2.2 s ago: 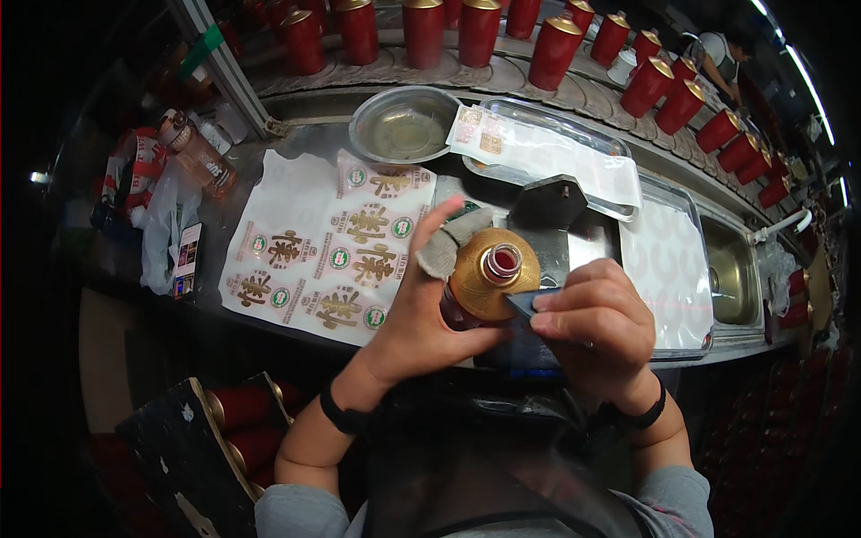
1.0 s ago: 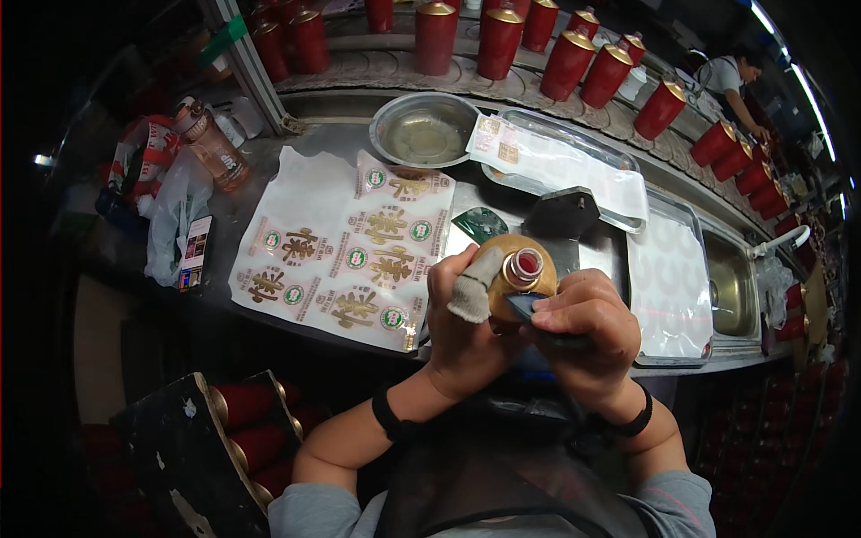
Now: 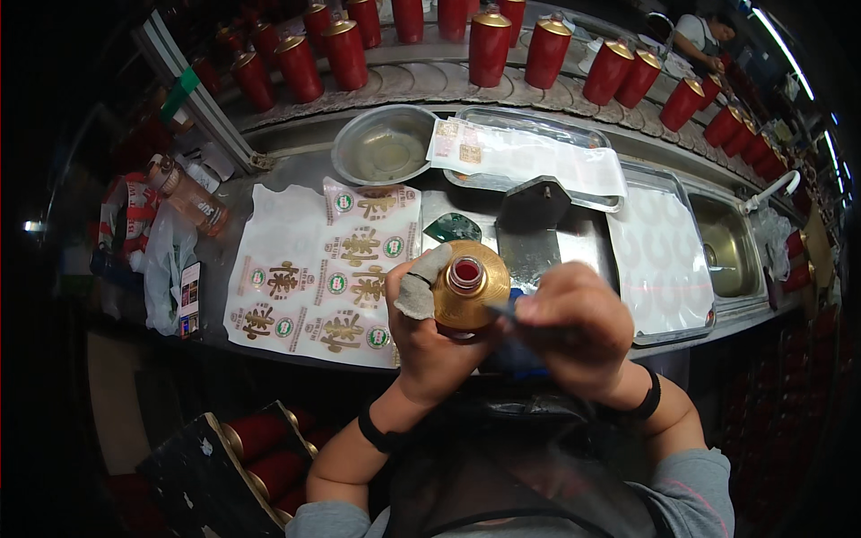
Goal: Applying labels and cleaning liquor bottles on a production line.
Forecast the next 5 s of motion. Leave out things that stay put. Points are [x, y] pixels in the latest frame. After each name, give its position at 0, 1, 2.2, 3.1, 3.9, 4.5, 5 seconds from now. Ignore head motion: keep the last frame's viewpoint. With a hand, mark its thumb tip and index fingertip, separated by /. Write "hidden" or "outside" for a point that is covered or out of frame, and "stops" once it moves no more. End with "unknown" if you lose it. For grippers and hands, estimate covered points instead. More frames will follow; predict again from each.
red liquor bottle with gold shoulder: [468, 293] [437, 294] [453, 299] [539, 296] [548, 275] [548, 271] [552, 269]
blue squeegee: [514, 316] [508, 232] [483, 359] hidden hidden hidden hidden
large gold character decal with green seal: [277, 280] [277, 280] [277, 280] [277, 280] [277, 280] [269, 244] [249, 229]
left hand: [502, 316]/[450, 257] [470, 346]/[447, 248] [500, 319]/[435, 267] [562, 284]/[510, 219] [520, 278]/[480, 231] [272, 226]/[239, 207] [238, 212]/[233, 211]
right hand: [505, 350]/[508, 341] [487, 233]/[499, 212] [501, 358]/[503, 352] [552, 392]/[573, 293] [582, 362]/[588, 277] [586, 331]/[594, 267] [579, 351]/[591, 270]

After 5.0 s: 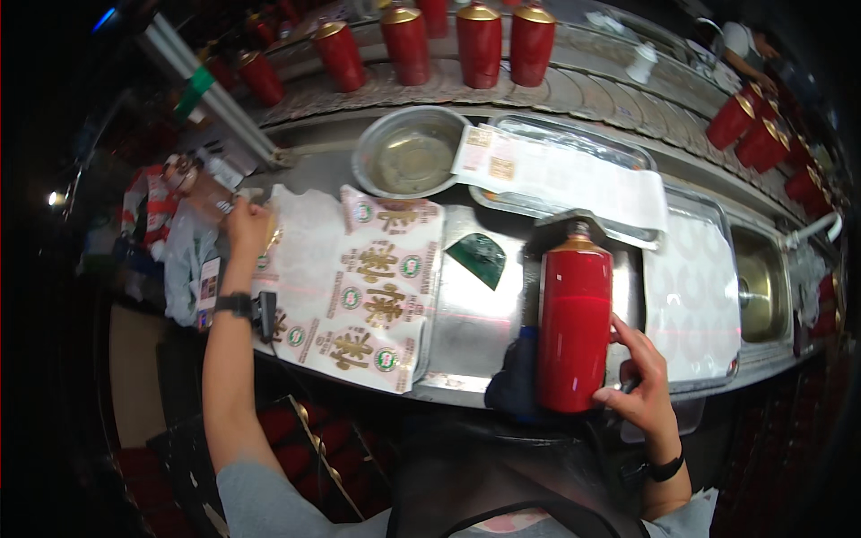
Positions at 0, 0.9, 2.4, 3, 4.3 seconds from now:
red liquor bottle with gold shoulder: [574, 323] [594, 329] [577, 313] [581, 311] [579, 321]
large gold character decal with green seal: [270, 229] [612, 337] [581, 323] stops
left hand: [261, 209]/[255, 208] [582, 297]/[578, 243] [561, 400]/[582, 325] [565, 397]/[584, 322] [557, 404]/[575, 328]
right hand: [591, 403]/[619, 315] [610, 385]/[619, 326] [574, 374]/[587, 299] [576, 372]/[586, 299] [589, 382]/[594, 313]

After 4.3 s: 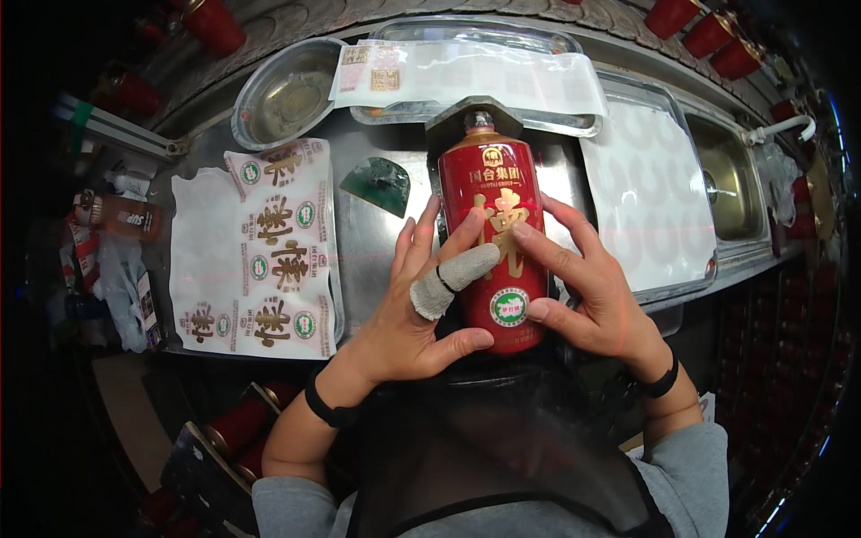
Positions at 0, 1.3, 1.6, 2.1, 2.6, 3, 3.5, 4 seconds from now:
left hand: [495, 346]/[496, 249] [489, 342]/[478, 236] [493, 345]/[488, 244] [465, 310]/[422, 204] [487, 330]/[446, 216] [502, 342]/[495, 245] [503, 345]/[453, 220] [517, 355]/[453, 224]
right hand: [528, 315]/[515, 226] [529, 318]/[517, 230] [529, 321]/[519, 231] [547, 308]/[543, 212] [534, 324]/[543, 208] [525, 323]/[520, 232] [603, 210]/[579, 178] [522, 216]/[512, 179]

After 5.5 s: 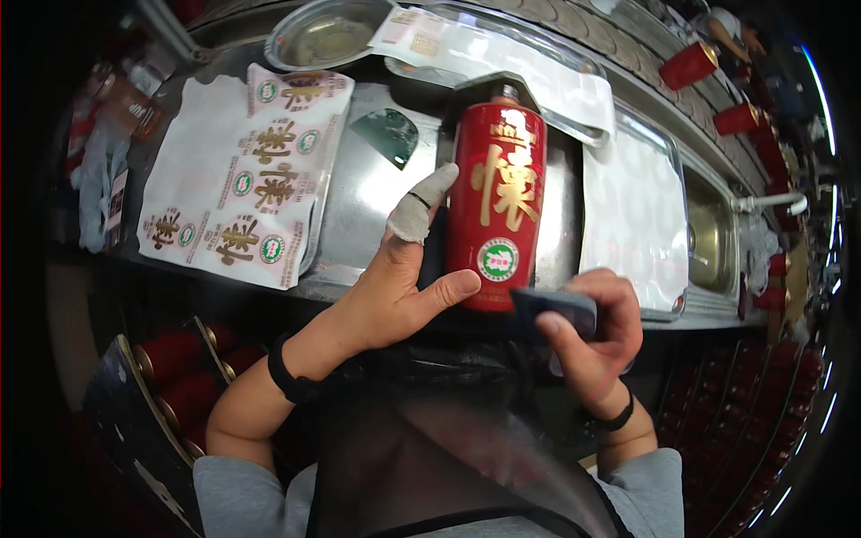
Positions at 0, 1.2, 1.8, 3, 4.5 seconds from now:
blue squeegee: [553, 313] [582, 169] [535, 260] [569, 111] [572, 227]
left hand: [479, 286]/[448, 175] [478, 327]/[444, 186] [473, 306]/[463, 190] [481, 302]/[464, 181] [471, 303]/[469, 212]
right hand: [533, 321]/[560, 297] [567, 165]/[585, 161] [523, 256]/[526, 235] [542, 142]/[558, 130] [562, 217]/[580, 225]

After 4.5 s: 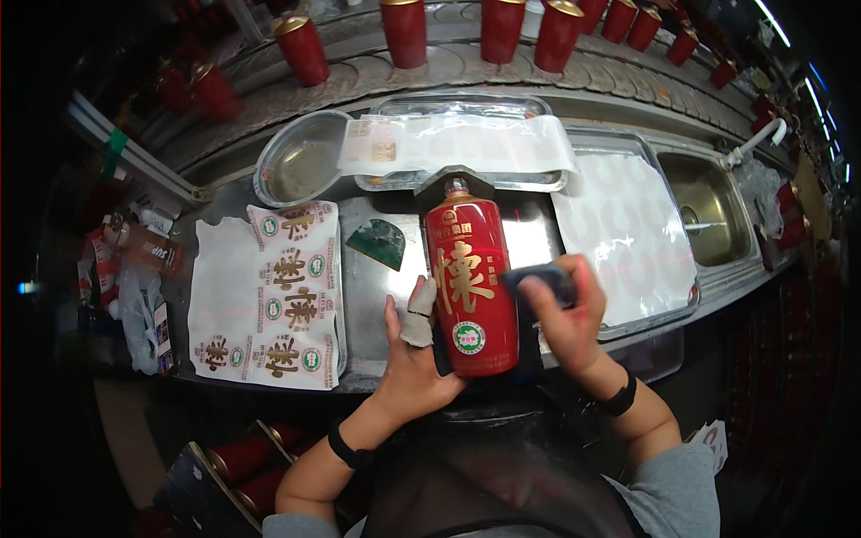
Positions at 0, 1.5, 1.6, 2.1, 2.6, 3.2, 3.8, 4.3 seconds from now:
blue squeegee: [538, 285] [561, 297] [562, 304] hidden hidden hidden hidden hidden
small square gold decal: [354, 144] [361, 145] [357, 145] [371, 176] [407, 253] [454, 256] [467, 255] [463, 250]
left hand: [483, 366]/[460, 293] [363, 135]/[343, 126] [356, 134]/[343, 123] [301, 165]/[295, 151] [388, 257]/[379, 200] [453, 271]/[441, 218] [464, 307]/[421, 242] [463, 302]/[420, 243]
right hand: [526, 281]/[546, 280] [532, 259]/[536, 264] [534, 274]/[537, 277] [508, 387]/[489, 325] [517, 373]/[485, 322] [485, 329]/[482, 270] [486, 312]/[477, 247] [485, 306]/[481, 238]

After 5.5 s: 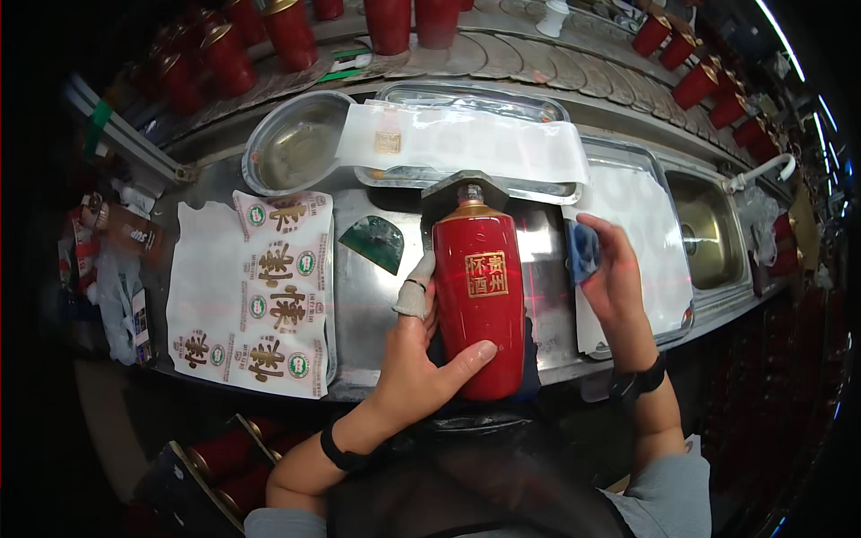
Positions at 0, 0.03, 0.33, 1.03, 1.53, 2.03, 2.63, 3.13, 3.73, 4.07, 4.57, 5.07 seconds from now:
red liquor bottle with gold shoulder: [480, 300] [480, 298] [478, 298] [477, 294] [479, 297] [479, 301] [488, 306] [481, 306] [481, 306] [492, 287] [396, 459] hidden
blue squeegee: [583, 252] [581, 255] [512, 285] [481, 362] [514, 287] [545, 203] [560, 243] [517, 340] [548, 371] hidden hidden hidden
left hand: [490, 343]/[434, 254] [491, 345]/[433, 254] [494, 349]/[436, 258] [446, 325]/[433, 255] [440, 321]/[432, 256] [455, 335]/[439, 260] [490, 289]/[489, 240] [449, 359]/[443, 297] [427, 235]/[435, 220] [494, 185]/[467, 190] [306, 382]/[301, 364] unknown
right hand: [592, 225]/[579, 211] [585, 235]/[577, 213] [514, 281]/[518, 255] [503, 370]/[487, 362] [484, 364]/[479, 352] [521, 231]/[539, 212] [552, 235]/[565, 224] [502, 342]/[512, 321] [542, 365]/[552, 348] [533, 365]/[545, 302] [500, 422]/[471, 370] [358, 467]/[287, 416]

